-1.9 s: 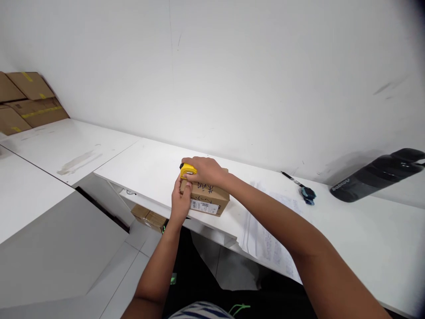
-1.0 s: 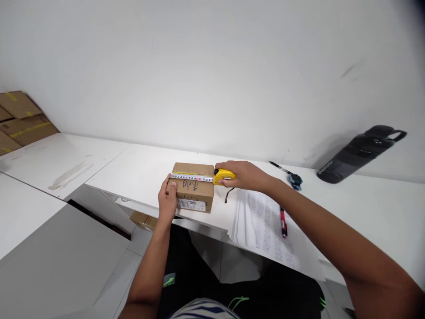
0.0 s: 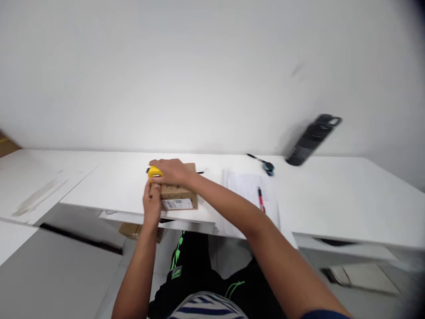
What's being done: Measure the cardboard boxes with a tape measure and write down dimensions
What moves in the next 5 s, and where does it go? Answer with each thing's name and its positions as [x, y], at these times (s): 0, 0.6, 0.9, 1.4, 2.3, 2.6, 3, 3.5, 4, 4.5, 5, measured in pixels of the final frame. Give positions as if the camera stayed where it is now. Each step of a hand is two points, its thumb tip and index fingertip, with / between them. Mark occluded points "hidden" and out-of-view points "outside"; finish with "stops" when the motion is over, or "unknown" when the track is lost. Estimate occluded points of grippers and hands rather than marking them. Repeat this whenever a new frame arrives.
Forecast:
small cardboard box with yellow tape: [178, 190] [175, 180] stops
yellow tape measure: [155, 173] [254, 208] [256, 178] [251, 177] stops
red and black pen: [261, 200] [261, 200] [268, 197] [254, 189] [294, 192] [294, 192] [295, 193] [296, 193] stops
left hand: [158, 184]/[152, 177] [256, 210]/[252, 205] [258, 175]/[254, 177] [252, 174]/[248, 179] [252, 173]/[248, 179] [252, 174]/[248, 178] stops
right hand: [152, 179]/[151, 167] [287, 212]/[267, 201] [271, 194]/[262, 190] [271, 189]/[265, 187] [274, 186]/[277, 197] [273, 188]/[275, 197] [274, 187]/[277, 197] [276, 188]/[277, 197] [277, 188]/[281, 198] stops

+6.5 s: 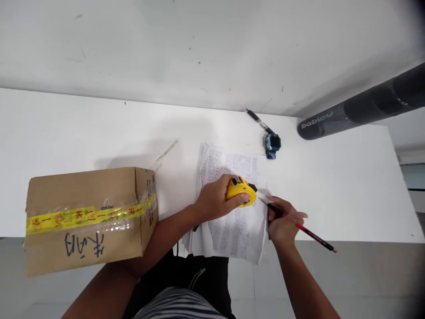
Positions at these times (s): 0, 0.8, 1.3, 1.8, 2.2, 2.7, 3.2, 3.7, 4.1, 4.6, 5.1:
small cardboard box with yellow tape: [90, 219] [90, 219] [90, 219] [90, 219] [116, 235] [116, 228] [108, 233] [133, 242] [123, 236] [124, 235] [111, 232]
yellow tape measure: [241, 191] [157, 316] [128, 312] outside outside [122, 263] [123, 277] outside [41, 226] [58, 240] outside
red and black pen: [299, 226] [246, 230] [242, 308] stops
left hand: [248, 198]/[237, 183] outside/[155, 295] outside/[122, 296] unknown
right hand: [304, 214]/[265, 200] [253, 203]/[252, 185] [263, 231]/[265, 206] outside outside [126, 286]/[129, 248] [127, 304]/[132, 257] outside/[10, 308] [28, 245]/[62, 213] [52, 256]/[80, 229] outside/[120, 307]

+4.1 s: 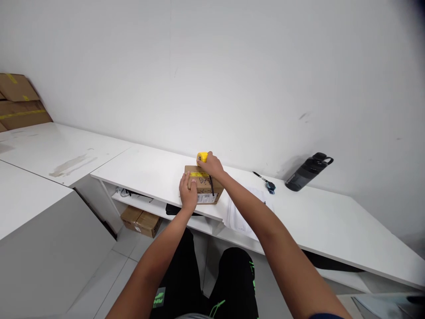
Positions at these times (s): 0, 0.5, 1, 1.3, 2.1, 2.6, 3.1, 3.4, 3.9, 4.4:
small cardboard box with yellow tape: [204, 185] [204, 186] [201, 181] [201, 180] [202, 184] [186, 183] [182, 187] [184, 187] [183, 186] [182, 184]
yellow tape measure: [203, 158] [205, 161] [212, 183] [212, 181] [210, 157] [190, 162] [174, 163] [181, 167] [183, 167] [204, 172]
left hand: [193, 180]/[189, 172] [193, 180]/[191, 173] [193, 180]/[192, 174] [193, 181]/[192, 174] [189, 181]/[187, 175] [166, 181]/[169, 179] [171, 171]/[170, 164] [171, 171]/[170, 166] stops
right hand: [199, 160]/[205, 158] [202, 165]/[208, 162] [206, 186]/[216, 181] [205, 185]/[215, 181] [206, 159]/[213, 159] [189, 167]/[191, 159] [173, 170]/[174, 162] [181, 174]/[184, 166] [183, 175]/[186, 166] [204, 180]/[206, 172]

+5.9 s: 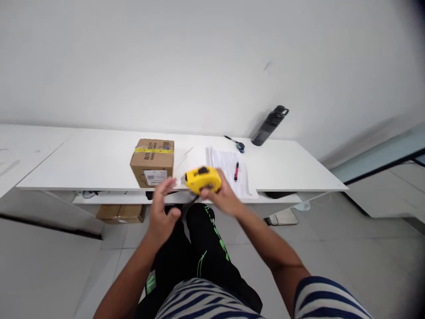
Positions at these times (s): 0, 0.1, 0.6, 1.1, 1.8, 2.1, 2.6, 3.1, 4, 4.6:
yellow tape measure: [203, 180] [210, 206] [246, 196] [253, 182] [252, 182] [252, 183] [252, 182] [252, 183] [253, 187] [197, 177]
red and black pen: [236, 171] [236, 171] [243, 167] [265, 160] [264, 160] [263, 161] [262, 161] [261, 161] [243, 168] [228, 166]
left hand: [174, 204]/[170, 176] [200, 218]/[201, 194] [254, 199]/[249, 193] [258, 178]/[252, 176] [256, 178]/[249, 178] [256, 178]/[249, 177] [256, 178]/[249, 177] [256, 178]/[249, 177] [260, 184]/[251, 186] [190, 189]/[189, 165]
right hand: [197, 189]/[198, 175] [209, 213]/[206, 201] [248, 164]/[239, 160] [252, 156]/[248, 164] [249, 159]/[253, 166] [250, 159]/[254, 166] [250, 159]/[255, 166] [251, 159]/[255, 166] [245, 165]/[241, 162] [202, 189]/[197, 166]

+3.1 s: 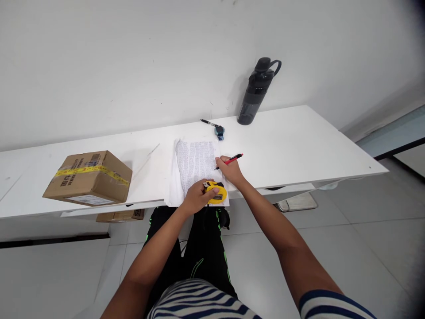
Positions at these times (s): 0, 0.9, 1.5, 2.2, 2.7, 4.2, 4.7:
small cardboard box with yellow tape: [90, 178] [90, 178] [90, 178] [101, 199] [99, 194] [106, 198] [108, 196]
yellow tape measure: [215, 193] [212, 201] [51, 249] [32, 193] [96, 185] [74, 198] [81, 213]
red and black pen: [230, 160] [215, 168] [196, 163] stops
left hand: [217, 188]/[216, 183] [218, 200]/[213, 198] outside/[37, 233] [53, 203]/[59, 191] [56, 199]/[61, 187] [69, 190]/[70, 178] [70, 188]/[76, 177]
right hand: [217, 158]/[222, 168] [214, 165]/[213, 160] [64, 262]/[86, 212] [33, 200]/[32, 188] [94, 194]/[97, 176] [66, 207]/[76, 188] [74, 225]/[83, 200]

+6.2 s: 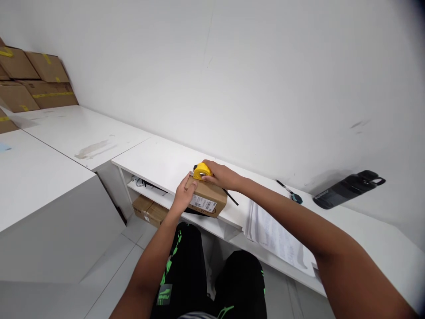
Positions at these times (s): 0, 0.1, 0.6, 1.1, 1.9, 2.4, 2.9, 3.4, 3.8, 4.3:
small cardboard box with yellow tape: [207, 196] [207, 193] [208, 189] [206, 192] [207, 176] stops
yellow tape measure: [202, 171] [212, 175] [250, 189] [214, 173] [260, 247] [303, 256] [306, 244] [306, 248] stops
red and black pen: [279, 206] [279, 206] [279, 206] [279, 206] [279, 206] [281, 200] [319, 222] [312, 220] stops
left hand: [195, 181]/[192, 172] [195, 180]/[192, 172] [196, 178]/[193, 169] [194, 178]/[192, 170] [232, 243]/[227, 217] [313, 268]/[301, 251] [315, 249]/[306, 239] [316, 252]/[307, 242] stops
right hand: [203, 177]/[201, 169] [213, 181]/[210, 172] [251, 195]/[247, 186] [215, 179]/[213, 170] [263, 253]/[261, 231] [304, 211]/[299, 203] [318, 207]/[308, 209] [307, 211]/[309, 221] stops

